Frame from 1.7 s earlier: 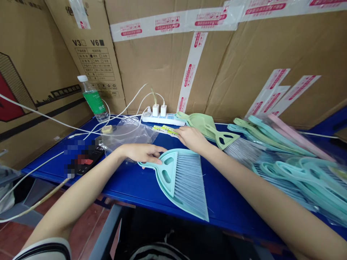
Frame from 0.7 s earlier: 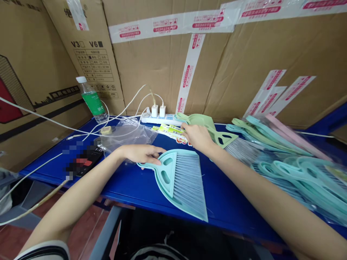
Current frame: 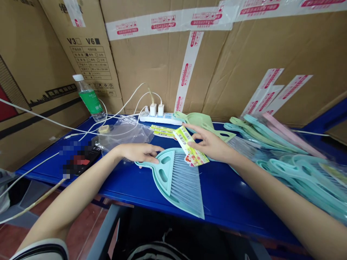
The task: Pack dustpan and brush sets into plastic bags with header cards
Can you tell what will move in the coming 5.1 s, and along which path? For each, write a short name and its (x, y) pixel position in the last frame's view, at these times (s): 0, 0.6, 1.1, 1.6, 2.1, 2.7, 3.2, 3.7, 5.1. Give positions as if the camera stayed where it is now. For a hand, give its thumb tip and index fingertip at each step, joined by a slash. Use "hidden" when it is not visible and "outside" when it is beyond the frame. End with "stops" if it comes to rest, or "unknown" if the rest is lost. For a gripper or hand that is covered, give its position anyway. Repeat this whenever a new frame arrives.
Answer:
light blue dustpan and brush set: (175, 176) (176, 177) (175, 177) (175, 177) (175, 177) (176, 177) (176, 177) (176, 177) (177, 154)
yellow printed header card: (191, 146) (182, 159) (189, 173) (184, 173) (183, 178) (184, 178) (184, 178) (185, 177) (187, 154)
left hand: (162, 165)/(168, 161) (163, 165)/(171, 157) (162, 165)/(170, 157) (162, 165)/(170, 157) (161, 164)/(170, 157) (163, 164)/(171, 157) (163, 164)/(171, 158) (163, 165)/(171, 158) (163, 147)/(166, 147)
right hand: (187, 142)/(178, 130) (192, 154)/(174, 145) (192, 171)/(180, 176) (190, 173)/(183, 181) (183, 183)/(176, 160) (185, 189)/(175, 159) (189, 175)/(177, 156) (188, 167)/(180, 150) (187, 147)/(177, 136)

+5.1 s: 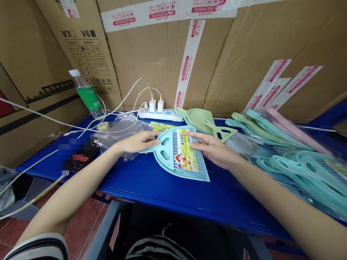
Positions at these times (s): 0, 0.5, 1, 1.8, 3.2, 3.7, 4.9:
light blue dustpan and brush set: (176, 151) (176, 150) (176, 150) (176, 151) (175, 153) (175, 153) (188, 139)
yellow printed header card: (186, 151) (185, 150) (186, 150) (187, 151) (188, 153) (188, 153) (200, 139)
left hand: (162, 144)/(165, 144) (161, 142)/(158, 147) (161, 142)/(156, 148) (161, 144)/(156, 150) (161, 145)/(154, 151) (161, 146)/(155, 151) (139, 141)/(145, 132)
right hand: (186, 144)/(176, 133) (187, 143)/(177, 131) (187, 143)/(178, 131) (186, 144)/(178, 135) (186, 146)/(178, 138) (186, 145)/(177, 136) (200, 133)/(194, 123)

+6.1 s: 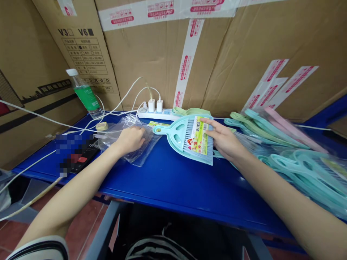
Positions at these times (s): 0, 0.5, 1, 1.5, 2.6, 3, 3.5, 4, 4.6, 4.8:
light blue dustpan and brush set: (187, 136) (185, 138) (186, 138) (185, 140) (183, 140) (182, 141) (181, 142) (179, 142) stops
yellow printed header card: (198, 136) (197, 137) (196, 137) (195, 138) (192, 141) (191, 141) (190, 142) (189, 144) stops
clear plastic bag: (130, 139) (133, 139) (138, 145) stops
left hand: (142, 138)/(142, 134) (138, 139)/(147, 134) (143, 138)/(142, 133) (149, 141)/(146, 135) (148, 141)/(155, 139) (147, 141)/(154, 139) (149, 144)/(154, 137) stops
right hand: (200, 131)/(195, 121) (199, 132)/(193, 122) (199, 131)/(193, 122) (198, 132)/(192, 123) (195, 134)/(189, 125) (194, 135)/(188, 126) (194, 137)/(187, 128) (191, 138)/(183, 131) stops

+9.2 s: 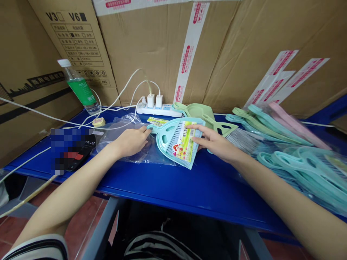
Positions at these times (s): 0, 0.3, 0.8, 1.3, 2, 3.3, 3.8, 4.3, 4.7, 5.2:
yellow printed header card: (184, 142) (184, 142) (183, 143) (181, 144) (185, 142) (194, 139) (189, 142) (189, 143) (188, 144) (185, 147)
left hand: (146, 140)/(149, 132) (145, 140)/(149, 131) (145, 140)/(148, 133) (142, 140)/(147, 133) (145, 139)/(147, 133) (140, 137)/(140, 137) (141, 138)/(141, 136) (142, 139)/(140, 137) stops
right hand: (189, 137)/(181, 129) (188, 138)/(181, 129) (187, 139)/(180, 130) (186, 140)/(178, 131) (188, 139)/(182, 127) (196, 135)/(189, 125) (193, 139)/(184, 129) (192, 139)/(184, 129) (192, 139)/(183, 130) (186, 144)/(178, 135)

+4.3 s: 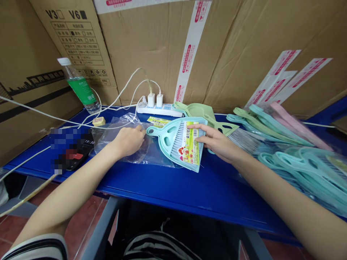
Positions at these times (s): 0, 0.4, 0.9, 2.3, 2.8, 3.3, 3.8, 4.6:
light blue dustpan and brush set: (177, 141) (177, 141) (173, 142) (172, 142) (172, 142) (170, 143) stops
yellow printed header card: (190, 143) (189, 144) (185, 147) (185, 146) (186, 147) (185, 148) stops
right hand: (193, 139)/(185, 129) (193, 139)/(184, 130) (187, 143)/(179, 135) (188, 140)/(180, 132) (188, 141)/(179, 134) (186, 143)/(177, 135) stops

